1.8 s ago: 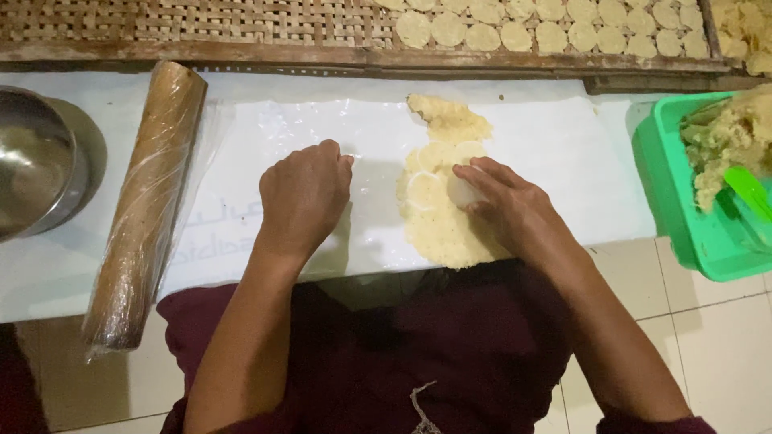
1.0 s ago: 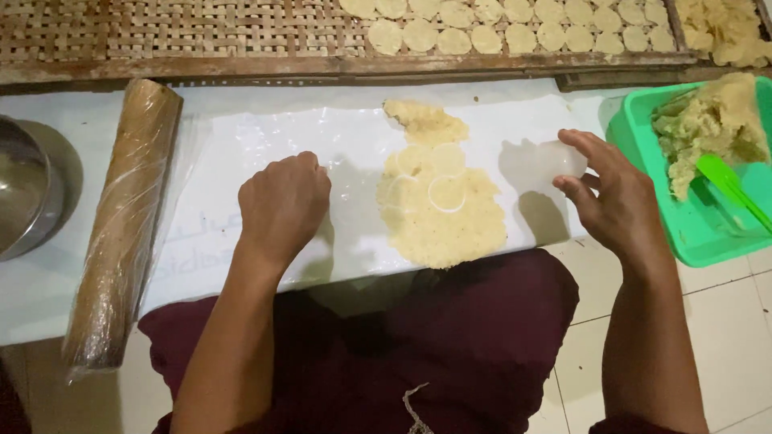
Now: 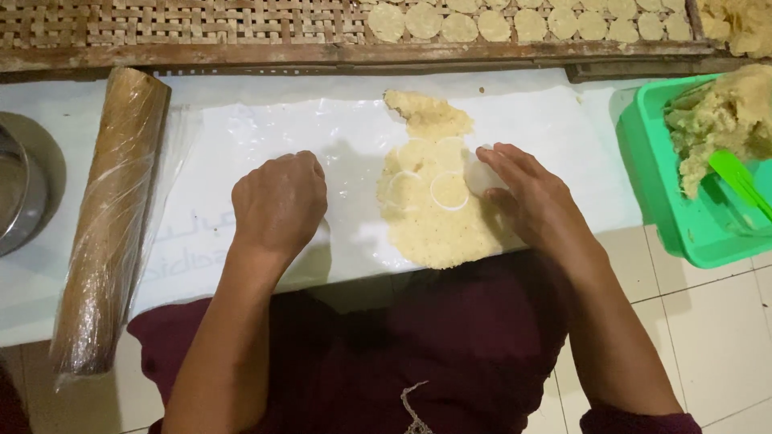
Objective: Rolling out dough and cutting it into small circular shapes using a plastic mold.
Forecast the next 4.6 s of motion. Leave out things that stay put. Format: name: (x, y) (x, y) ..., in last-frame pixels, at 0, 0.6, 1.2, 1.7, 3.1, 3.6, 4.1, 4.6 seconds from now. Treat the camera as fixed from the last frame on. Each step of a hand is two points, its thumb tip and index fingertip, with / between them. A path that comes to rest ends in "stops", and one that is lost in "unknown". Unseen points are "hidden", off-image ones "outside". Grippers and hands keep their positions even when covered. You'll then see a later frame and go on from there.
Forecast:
translucent round plastic mold: (482, 176) (484, 172) (486, 178) (576, 167) (487, 214) (486, 212) (489, 210) (451, 223)
left hand: (303, 180)/(312, 192) (307, 176)/(314, 189) (311, 173)/(311, 190) (313, 181)/(318, 194) (287, 182)/(303, 179) (301, 185)/(307, 193) (292, 186)/(304, 186) (297, 188)/(299, 201)
right hand: (490, 196)/(482, 152) (491, 194)/(477, 152) (493, 195)/(481, 151) (574, 186)/(585, 137) (500, 235)/(479, 193) (495, 235)/(478, 191) (501, 235)/(485, 187) (465, 251)/(442, 206)

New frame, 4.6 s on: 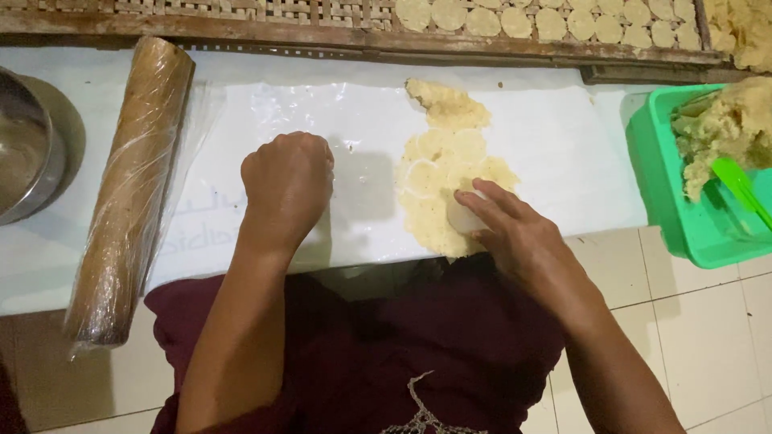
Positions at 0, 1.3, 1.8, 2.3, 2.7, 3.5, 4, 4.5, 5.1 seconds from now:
translucent round plastic mold: (466, 212) (468, 213) (503, 177) (467, 212) (464, 213) (463, 213) (430, 213) (423, 211) (423, 221)
left hand: (311, 169)/(312, 182) (323, 169)/(325, 176) (312, 162)/(314, 177) (318, 161)/(323, 170) (319, 162)/(324, 173) (317, 164)/(325, 173) (312, 168)/(313, 183) (314, 166)/(315, 178) (319, 165)/(325, 174)
right hand: (478, 241)/(459, 194) (478, 238)/(460, 192) (503, 200)/(506, 145) (480, 237)/(461, 192) (478, 241)/(456, 196) (475, 237)/(455, 192) (443, 240)/(423, 195) (437, 235)/(413, 195) (432, 240)/(412, 197)

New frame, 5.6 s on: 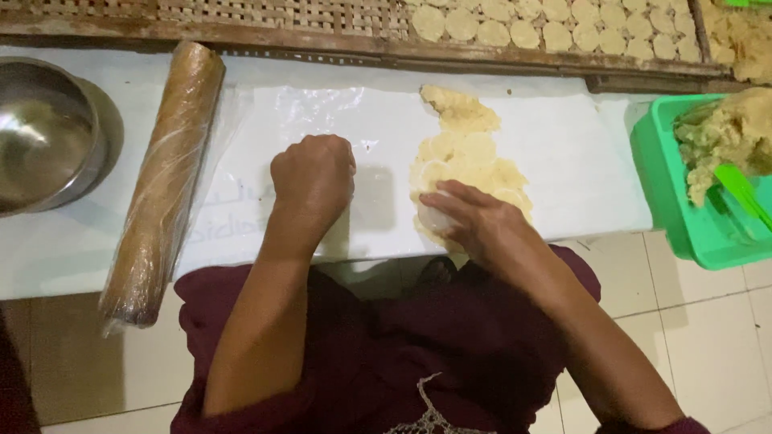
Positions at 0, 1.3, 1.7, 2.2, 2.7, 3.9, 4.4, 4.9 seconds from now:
translucent round plastic mold: (435, 213) (557, 141) stops
crumpled lump of scrap dough: (460, 108) (460, 108) (443, 103) (448, 100) (516, 93) (516, 107) stops
left hand: (338, 169)/(343, 173) (342, 160)/(337, 161) (342, 163)/(338, 168) (341, 167)/(337, 169) (339, 166)/(343, 162) (411, 161)/(415, 157) (398, 176)/(390, 170) (386, 184)/(416, 175)
right hand: (444, 235)/(422, 192) (553, 147)/(560, 105) (455, 111)/(450, 88) (451, 111)/(453, 84) (524, 92)/(532, 58) (576, 115)/(569, 84) stops

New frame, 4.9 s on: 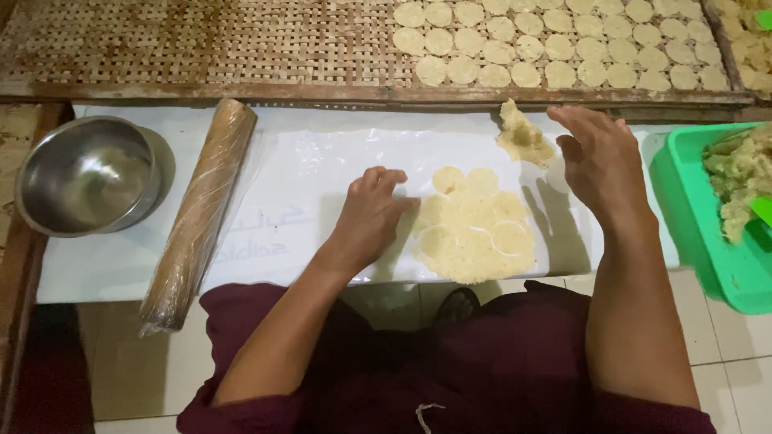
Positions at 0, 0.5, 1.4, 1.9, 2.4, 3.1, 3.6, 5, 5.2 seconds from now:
ragged strip of dough trimming: (415, 212) (415, 224) (412, 223) (417, 234) (418, 234) (420, 257) (418, 249) (463, 260) (473, 266)
left hand: (391, 210)/(418, 201) (405, 233)/(407, 222) (396, 209)/(397, 211) (409, 227)/(413, 224) (412, 240)/(419, 212) (407, 253)/(412, 250) (396, 234)/(403, 214) (387, 223)/(393, 210) (388, 224)/(393, 213)
right hand: (562, 141)/(553, 112) (562, 141)/(551, 113) (552, 145)/(545, 116) (548, 144)/(539, 118) (548, 145)/(537, 119) (542, 147)/(533, 118) (424, 260)/(414, 237) (467, 271)/(474, 258) (482, 279)/(494, 266)

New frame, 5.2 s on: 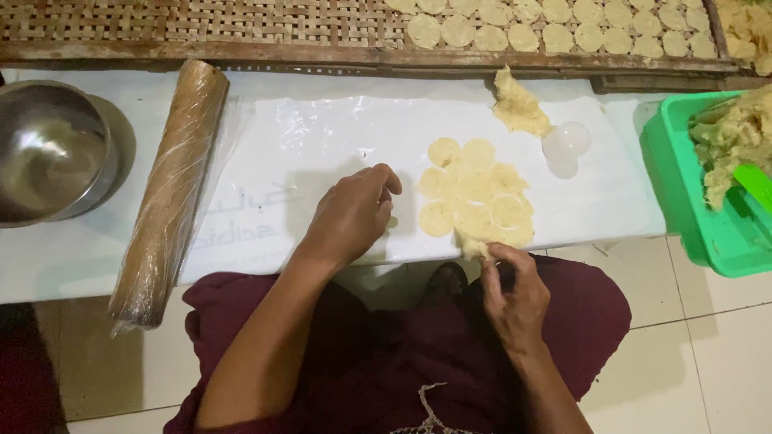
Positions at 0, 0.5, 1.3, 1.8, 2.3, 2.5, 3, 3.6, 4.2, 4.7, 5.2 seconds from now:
ragged strip of dough trimming: (475, 247) (452, 244) (479, 253) (474, 264) (505, 254) (505, 249) (517, 245) (549, 236) (573, 180) (560, 186) (560, 186)
right hand: (483, 261)/(498, 248) (438, 262)/(461, 238) (483, 267)/(490, 248) (479, 284)/(475, 266) (520, 273)/(522, 257) (499, 264)/(520, 241) (513, 255)/(524, 246) (580, 248)/(581, 238) (615, 188)/(618, 160) (633, 166)/(627, 160) (566, 163)/(565, 127)

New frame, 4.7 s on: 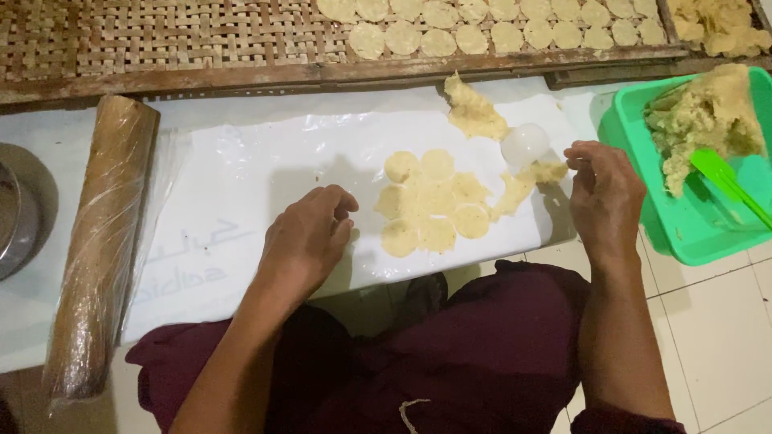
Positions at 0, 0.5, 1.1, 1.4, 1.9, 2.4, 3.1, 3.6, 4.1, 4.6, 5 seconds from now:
translucent round plastic mold: (525, 145) (517, 148) (471, 178) (467, 179) (467, 178) (527, 146) (516, 148) stops
ragged strip of dough trimming: (523, 184) (523, 184) (523, 184) (523, 184) (523, 184) (523, 184) (523, 184) (523, 184) (523, 184) (523, 184) (470, 202)
right hand: (580, 162)/(574, 157) (517, 163)/(513, 127) (474, 203)/(461, 160) (471, 203)/(455, 162) (473, 200)/(456, 160) (523, 162)/(523, 118) (485, 209)/(493, 195) (529, 203)/(529, 196) (486, 212)/(496, 205) (529, 207)/(533, 200) (520, 184)/(522, 175)

